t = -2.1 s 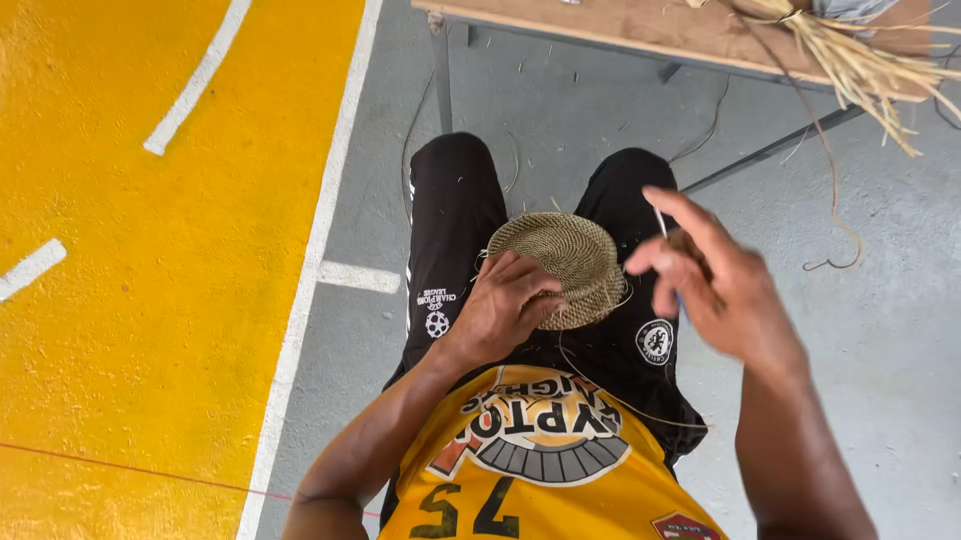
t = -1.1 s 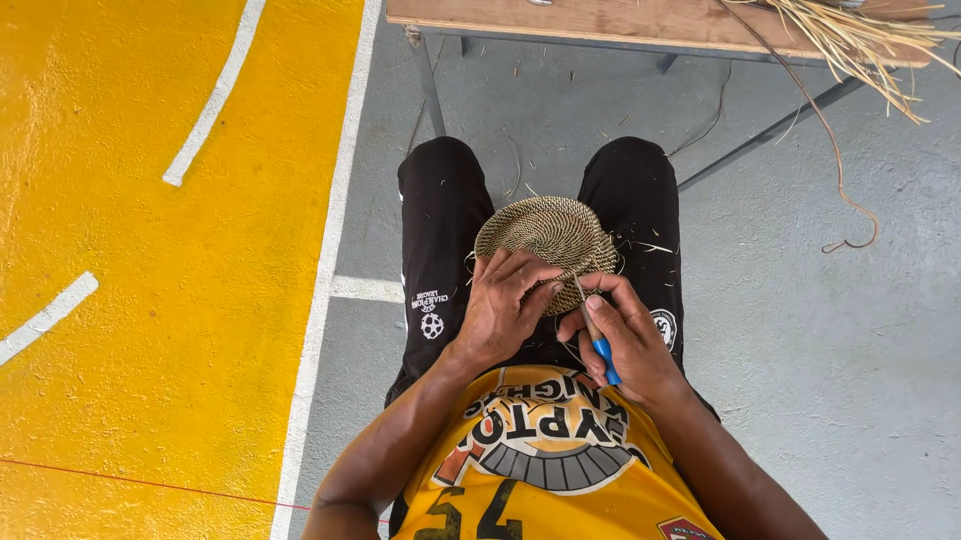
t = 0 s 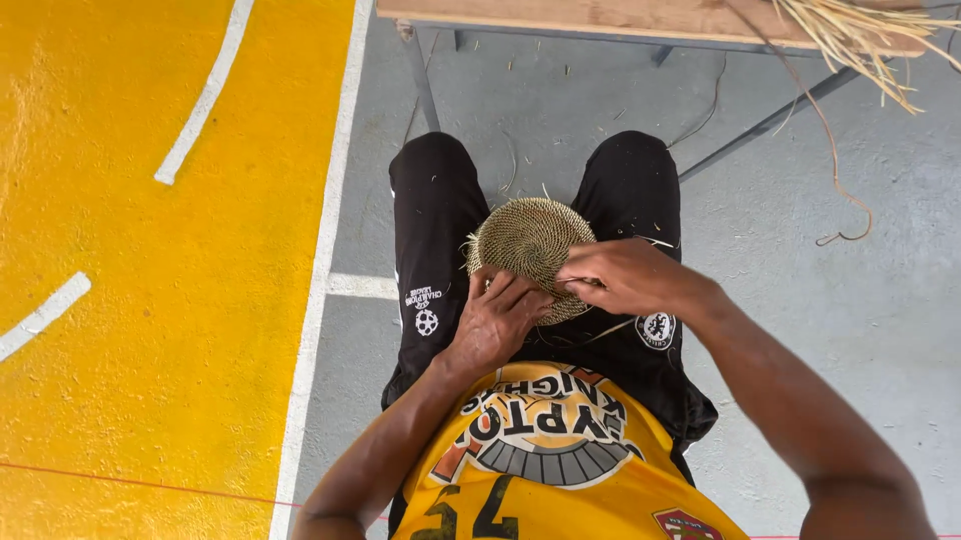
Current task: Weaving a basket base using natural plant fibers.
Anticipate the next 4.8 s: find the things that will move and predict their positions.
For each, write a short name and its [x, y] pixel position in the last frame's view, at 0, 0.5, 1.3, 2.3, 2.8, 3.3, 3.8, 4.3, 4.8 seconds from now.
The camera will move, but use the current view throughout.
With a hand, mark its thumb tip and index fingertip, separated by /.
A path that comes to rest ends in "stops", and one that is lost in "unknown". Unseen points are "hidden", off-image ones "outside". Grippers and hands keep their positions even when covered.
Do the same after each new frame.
small round woven basket base: [533, 260] [528, 261] [537, 292] [536, 306] [534, 307] [533, 301] [570, 294] stops
single long plant fiber strand: hidden hidden hidden hidden hidden hidden hidden [513, 11] [392, 22]
left hand: [544, 314]/[547, 299] [546, 320]/[544, 305] [552, 354]/[544, 330] [529, 268]/[528, 263] [509, 255]/[514, 260] [516, 256]/[518, 260] [537, 123]/[536, 107] outside [350, 9]/[374, 20]
right hand: [573, 291]/[568, 287] [566, 302]/[580, 297] [637, 13]/[620, 9] [648, 2]/outside outside outside [603, 22]/[605, 21] outside outside

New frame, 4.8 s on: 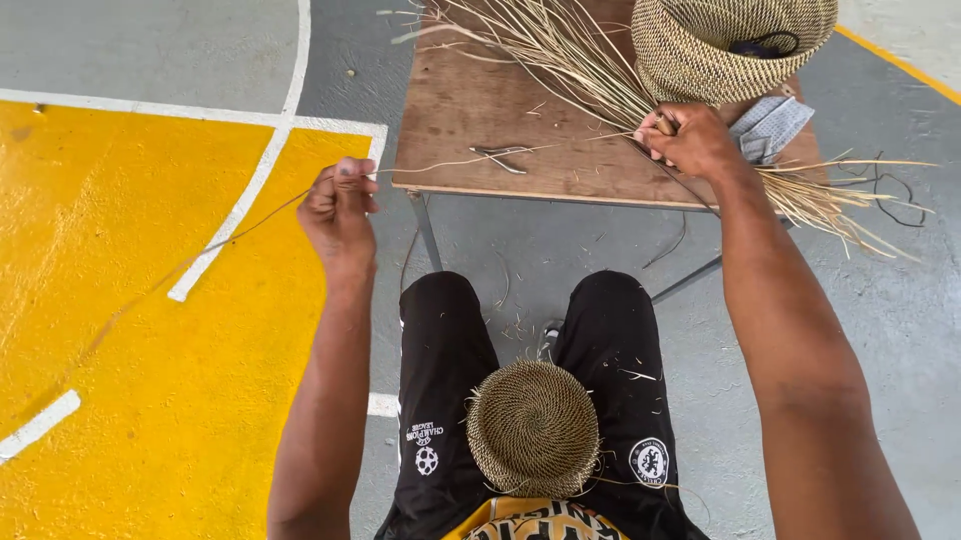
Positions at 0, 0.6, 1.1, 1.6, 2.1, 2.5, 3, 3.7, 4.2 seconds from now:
awl with blue-tipped handle: hidden hidden hidden [675, 322] [667, 325] [661, 328] [651, 331] hidden hidden
wooden-handled knife: [662, 125] [675, 124] [593, 302] [698, 275] [595, 346] [608, 315] [655, 297] [628, 351] [620, 342]
single long plant fiber strand: [383, 171] [265, 219] [522, 309] [524, 301] [551, 296] [564, 308] [564, 301] [577, 303] [582, 340]
left hand: [348, 163]/[368, 169] [202, 216]/[236, 219] [507, 313]/[504, 286] [502, 316]/[508, 314] [524, 323]/[543, 326] [530, 334]/[545, 342] [490, 344]/[498, 353] [558, 320]/[569, 316] [569, 332]/[574, 354]
right hand: [642, 138]/[645, 135] [645, 138]/[655, 139] [559, 313]/[561, 316] [664, 266]/[664, 269] [581, 314]/[558, 292] [600, 279]/[576, 273] [658, 253]/[629, 252] [619, 323]/[599, 322] [599, 345]/[598, 319]

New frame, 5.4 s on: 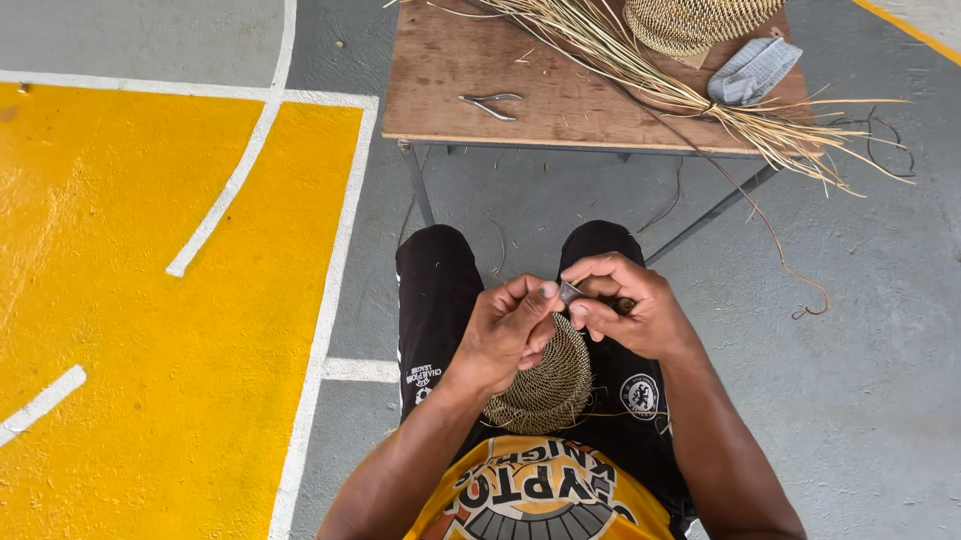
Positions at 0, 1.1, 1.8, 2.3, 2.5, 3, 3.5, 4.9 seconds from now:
small round woven basket base: [533, 372] [533, 372] [533, 372] [533, 372] [533, 372] [533, 372] [533, 372] [518, 350]
awl with blue-tipped handle: hidden hidden hidden hidden hidden [601, 323] [613, 71] hidden
wooden-handled knife: [598, 300] [652, 283] [597, 340] [627, 300] [595, 303] [597, 297] [528, 57] hidden
single long plant fiber strand: [562, 295] [565, 305] [572, 297] [537, 291] [538, 290] [447, 248] [505, 275] [602, 273]
left hand: [545, 287]/[556, 310] [539, 309]/[551, 329] [551, 316]/[553, 314] [514, 320]/[509, 328] [521, 317]/[512, 309] [436, 280]/[434, 274] [483, 303]/[479, 301] [510, 398]/[505, 382]
right hand: [574, 307]/[571, 273] [634, 282]/[638, 265] [578, 306]/[568, 309] [609, 268]/[601, 242] [573, 272]/[564, 257] [577, 262]/[556, 259] [523, 59]/[536, 60] [560, 367]/[560, 359]

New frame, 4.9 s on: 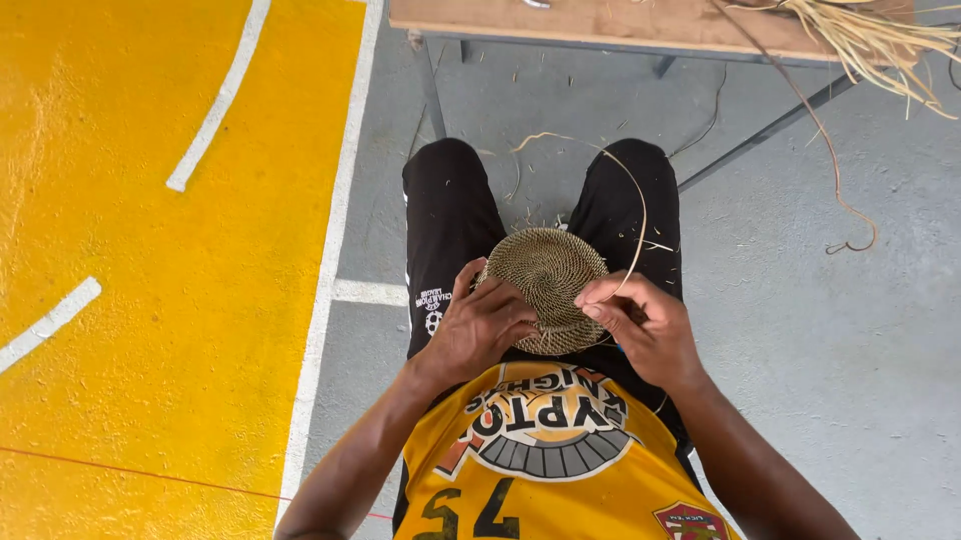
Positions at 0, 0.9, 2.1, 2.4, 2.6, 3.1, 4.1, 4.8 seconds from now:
single long plant fiber strand: [643, 210] [726, 263] [670, 227] [669, 223] [679, 222] [652, 217] [702, 249] [701, 240]
left hand: [535, 338]/[531, 323] [530, 287]/[528, 271] [539, 301]/[537, 291] [540, 305]/[536, 295] [542, 304]/[538, 294] [548, 308]/[542, 301] [567, 312]/[569, 301] [570, 272]/[560, 273]
right hand: [591, 309]/[591, 300] [606, 287]/[614, 279] [583, 299]/[591, 288] [583, 300]/[590, 289] [582, 305]/[589, 293] [588, 302]/[593, 296] [592, 303]/[595, 295] [584, 286]/[588, 276]

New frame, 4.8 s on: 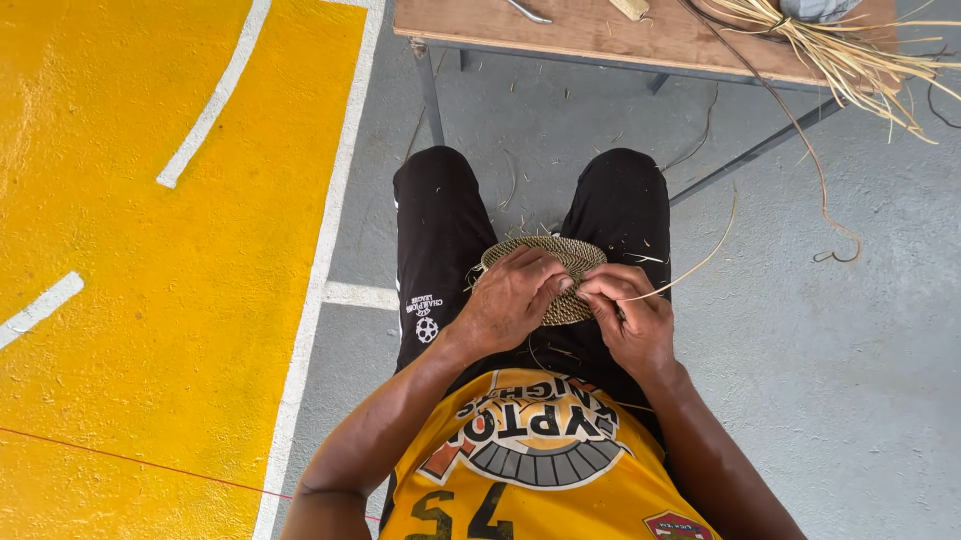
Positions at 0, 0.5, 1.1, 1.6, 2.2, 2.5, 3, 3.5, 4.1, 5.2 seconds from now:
awl with blue-tipped handle: hidden hidden hidden hidden [612, 362] [598, 348] [596, 349] [598, 342] [660, 327] [630, 322]
single long plant fiber strand: [709, 255] [721, 283] [719, 310] [705, 280] [663, 289] [663, 289] [663, 289] [663, 289] [738, 309] [711, 293]
left hand: [568, 279]/[558, 280] [575, 279]/[565, 283] [576, 283]/[566, 285] [574, 286]/[562, 286] [563, 321]/[554, 308] [579, 314]/[569, 304] [579, 316]/[570, 308] [577, 315]/[575, 312] [574, 285]/[566, 282] [580, 297]/[572, 290]
right hand: [581, 294]/[586, 284] [591, 290]/[595, 280] [591, 289]/[598, 280] [583, 298]/[592, 287] [578, 365]/[583, 366] [570, 357]/[569, 362] [569, 356]/[569, 367] [576, 346]/[594, 371] [618, 302]/[620, 294] [595, 297]/[599, 288]

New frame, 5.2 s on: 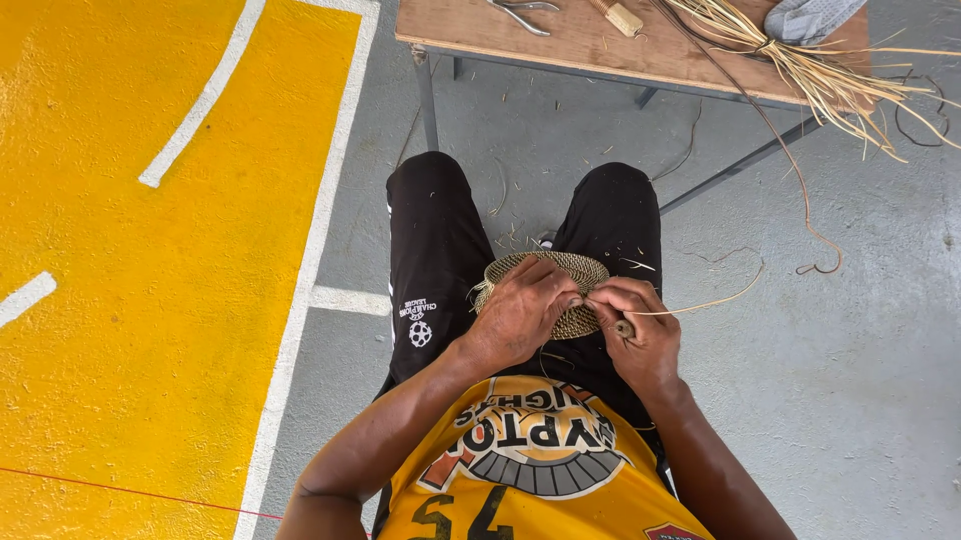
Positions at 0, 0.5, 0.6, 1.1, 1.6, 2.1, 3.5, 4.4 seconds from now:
awl with blue-tipped handle: [625, 328] [618, 329] [618, 328] [617, 323] [612, 319] [596, 325] [588, 337] [601, 276]
single long plant fiber strand: [724, 300] [716, 304] [708, 304] [684, 284] [674, 261] [664, 271] [609, 239] [628, 359]
left hand: [577, 303]/[568, 296] [574, 303]/[566, 298] [575, 305]/[566, 298] [570, 305]/[562, 304] [570, 318]/[560, 308] [556, 320]/[549, 310] [559, 341]/[563, 332] [548, 341]/[547, 325]
right hand: [591, 303]/[596, 294] [583, 311]/[589, 300] [586, 307]/[592, 300] [582, 313]/[587, 305] [578, 321]/[586, 310] [567, 327]/[576, 313] [585, 343]/[600, 322] [579, 284]/[580, 282]

